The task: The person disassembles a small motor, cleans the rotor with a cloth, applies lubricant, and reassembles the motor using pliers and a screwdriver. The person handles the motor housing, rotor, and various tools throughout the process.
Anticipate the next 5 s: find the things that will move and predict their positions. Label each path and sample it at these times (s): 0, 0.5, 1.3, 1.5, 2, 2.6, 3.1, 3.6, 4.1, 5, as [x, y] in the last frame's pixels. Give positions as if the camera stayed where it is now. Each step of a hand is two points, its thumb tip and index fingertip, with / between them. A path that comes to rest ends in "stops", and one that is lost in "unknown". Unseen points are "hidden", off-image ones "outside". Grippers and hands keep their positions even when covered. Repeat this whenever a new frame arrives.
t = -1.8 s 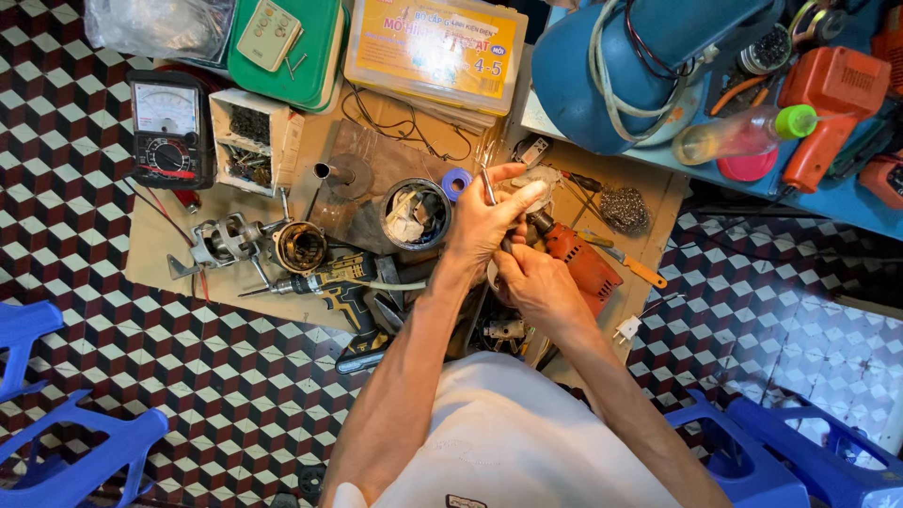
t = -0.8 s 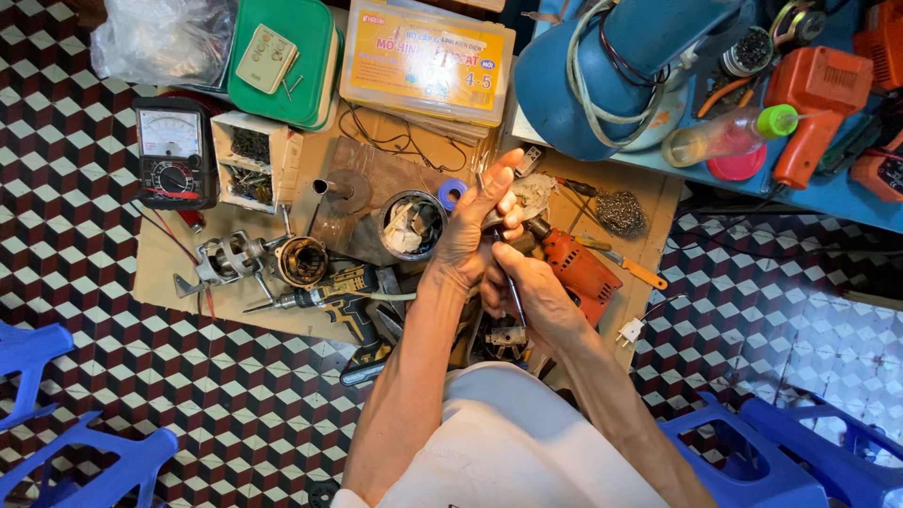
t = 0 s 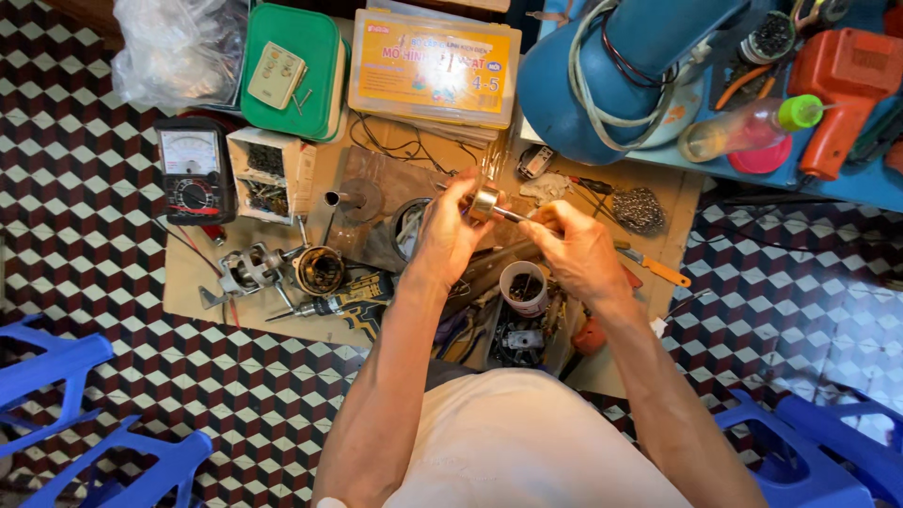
metal motor rotor with shaft: [484, 205] [453, 193] [447, 197] [431, 199] [424, 248] [440, 250] [457, 248] [458, 251] [436, 241] [435, 234]
left hand: [469, 177]/[480, 169] [429, 180]/[442, 171] [424, 187]/[435, 173] [406, 187]/[419, 172] [401, 233]/[415, 224] [411, 220]/[439, 226] [427, 218]/[459, 231] [428, 221]/[460, 237] [404, 223]/[429, 214] [400, 227]/[424, 212]
right hand: [524, 224]/[533, 220] [518, 198]/[513, 192] [515, 205]/[505, 196] [506, 216]/[495, 209] [463, 278]/[471, 257] [473, 288]/[497, 285] [479, 290]/[492, 283] [492, 272]/[495, 300] [511, 240]/[498, 240] [528, 217]/[511, 214]

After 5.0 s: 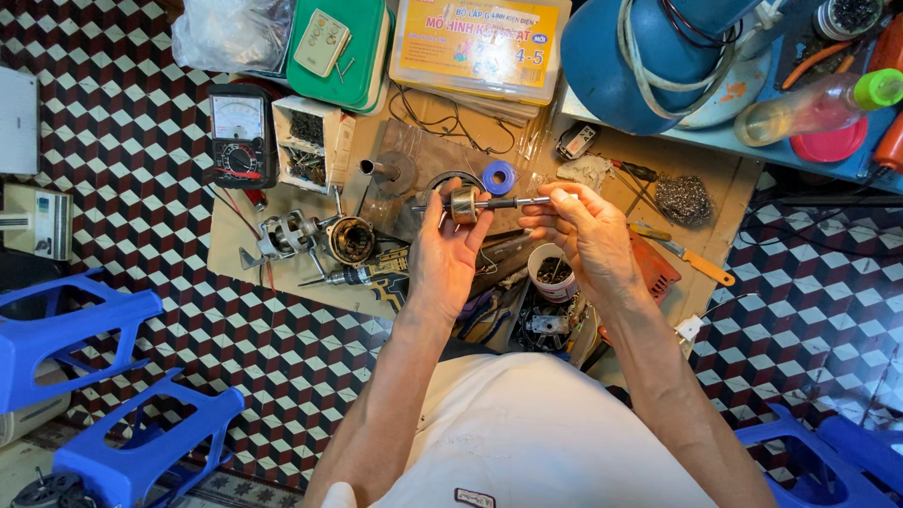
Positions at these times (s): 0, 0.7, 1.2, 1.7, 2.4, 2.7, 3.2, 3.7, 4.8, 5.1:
metal motor rotor with shaft: [464, 206] [458, 209] [460, 207] [462, 205] [450, 204] [449, 205] [460, 202] [463, 204] [463, 205] [446, 211]
left hand: [430, 197]/[455, 184] [427, 199]/[454, 190] [425, 197]/[452, 187] [427, 192]/[453, 183] [421, 181]/[454, 180] [416, 185]/[450, 187] [426, 178]/[464, 188] [429, 178]/[466, 189] [343, 223]/[368, 210] [335, 236]/[345, 212]
right hand: [561, 193]/[544, 190] [546, 209]/[534, 199] [551, 211]/[537, 205] [542, 220]/[536, 208] [485, 239]/[506, 234] [479, 240]/[502, 240] [482, 240]/[499, 244] [491, 224]/[495, 253] [543, 136]/[534, 154] [545, 111]/[534, 146]

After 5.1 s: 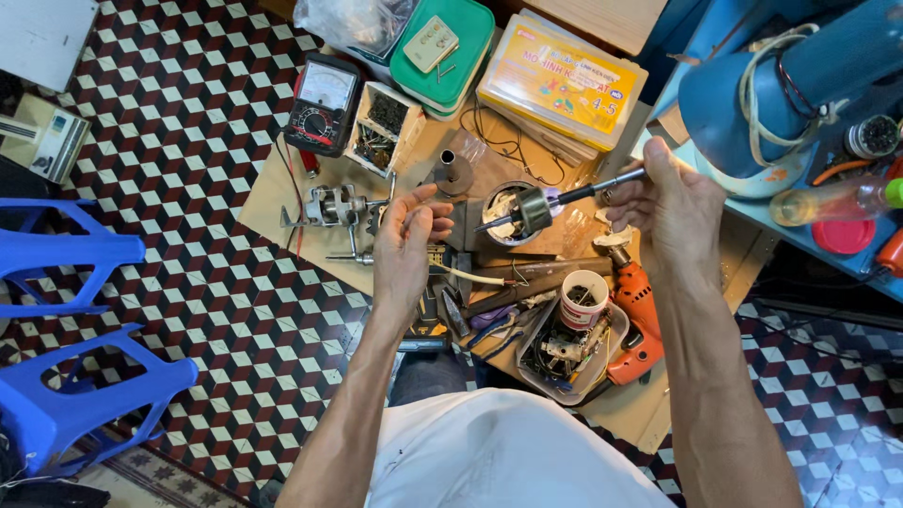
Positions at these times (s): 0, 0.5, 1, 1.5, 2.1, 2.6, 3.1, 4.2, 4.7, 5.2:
metal motor rotor with shaft: [533, 210] [468, 179] [420, 137] [442, 138] [468, 154] stops
hammer with dark wooden handle: [533, 270] [533, 270] [533, 270] [533, 270] [533, 270] [533, 270] [540, 261] [560, 339] [483, 166] [497, 153]
left hand: [424, 209]/[433, 192] [393, 196]/[404, 182] [416, 195]/[416, 174] [459, 169]/[445, 120] [480, 171]/[482, 138] [472, 171]/[471, 137] [469, 170]/[470, 136] [481, 171]/[470, 137] [474, 166]/[469, 137] [475, 168]/[467, 136]
right hand: [654, 145]/[629, 173] [588, 132]/[559, 159] [458, 80]/[466, 109] [442, 102]/[454, 120] [526, 312]/[528, 310] [545, 286]/[546, 280] [535, 297]/[527, 276] [513, 394]/[543, 370] [452, 180]/[481, 169] [442, 154]/[496, 122]

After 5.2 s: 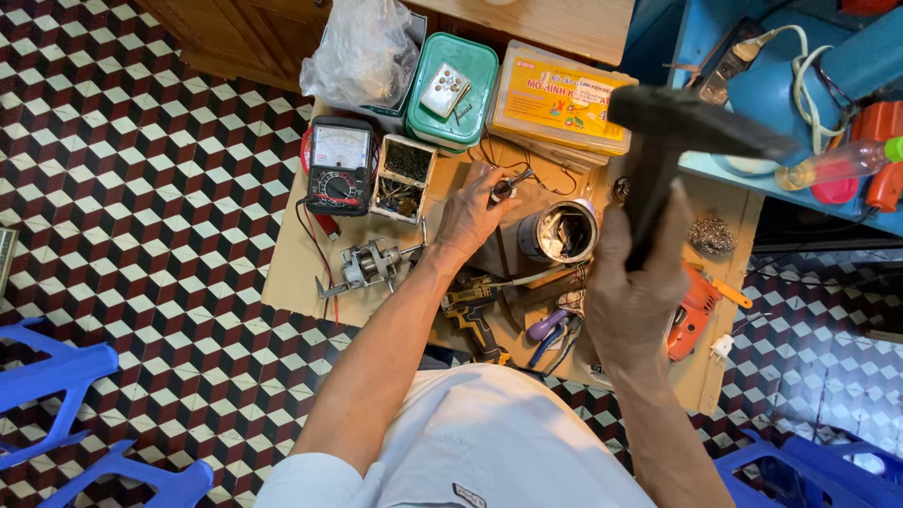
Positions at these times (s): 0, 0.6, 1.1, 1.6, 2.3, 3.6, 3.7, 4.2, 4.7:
metal motor rotor with shaft: [502, 189] [500, 194] [497, 194] [499, 189] [498, 189] [540, 167] [557, 173] [594, 188] [589, 195]
hammer with dark wooden handle: [649, 198] [563, 212] [630, 218] [621, 207] [560, 207] [692, 355] [684, 354] [644, 339] [651, 335]
left hand: [518, 202]/[506, 173] [518, 207]/[505, 175] [518, 207]/[506, 175] [518, 203]/[508, 176] [517, 200]/[504, 174] [541, 166]/[543, 174] [553, 167]/[563, 175] [590, 180]/[590, 187] [589, 194]/[585, 193]
right hand: [614, 209]/[659, 172] [557, 225]/[581, 196] [569, 227]/[609, 187] [580, 238]/[616, 196] [540, 227]/[557, 208] [686, 345]/[700, 327] [682, 346]/[688, 327] [645, 325]/[652, 307] [648, 323]/[649, 307]

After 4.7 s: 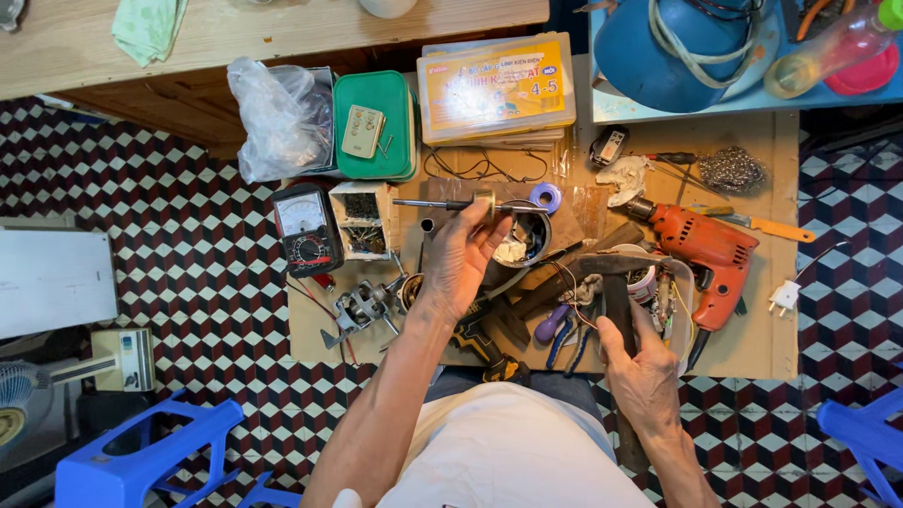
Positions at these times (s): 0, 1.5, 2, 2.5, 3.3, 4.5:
metal motor rotor with shaft: [483, 206] [385, 230] [390, 233] [418, 231] [520, 193] [509, 192]
hammer with dark wooden handle: [621, 332] [598, 338] [595, 343] [556, 338] [556, 317] [556, 317]
left hand: [477, 207]/[483, 203] [381, 228]/[385, 228] [388, 232]/[389, 228] [414, 233]/[419, 222] [511, 190]/[521, 170] [501, 186]/[511, 171]
right hand: [601, 323]/[610, 299] [579, 333]/[587, 308] [577, 338]/[586, 314] [553, 348]/[550, 317] [537, 226]/[552, 191] [528, 212]/[533, 187]

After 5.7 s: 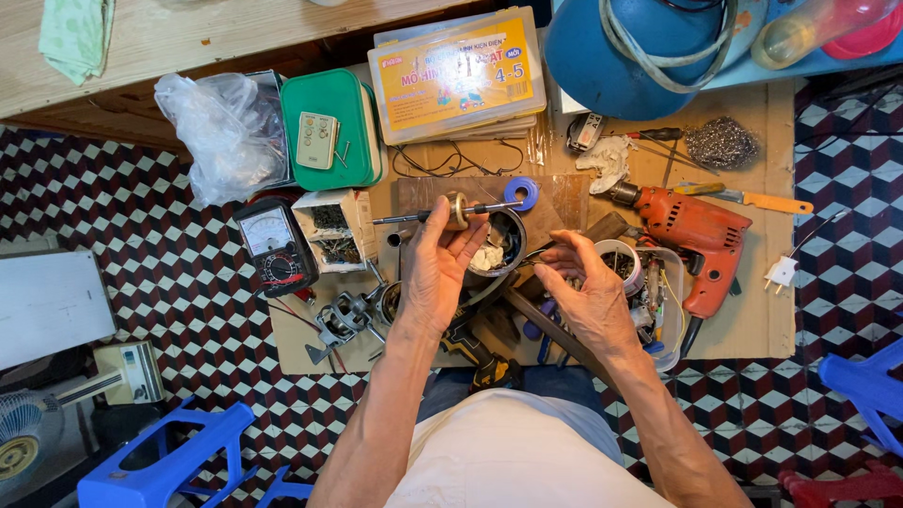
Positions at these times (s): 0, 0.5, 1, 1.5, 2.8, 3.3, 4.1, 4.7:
metal motor rotor with shaft: [454, 212] [450, 214] [450, 214] [474, 213] [484, 215] [500, 230] [512, 274] [504, 295]
left hand: [439, 205]/[457, 203] [434, 206]/[451, 207] [436, 211]/[449, 200] [483, 225]/[468, 193] [496, 224]/[477, 196] [515, 251]/[495, 216] [520, 304]/[531, 246] [506, 329]/[520, 275]
right hand: [540, 272]/[551, 234] [538, 274]/[550, 238] [540, 275]/[551, 241] [546, 276]/[555, 244] [550, 276]/[555, 248] [592, 254]/[590, 238] [560, 274]/[541, 254] [545, 317]/[571, 298]

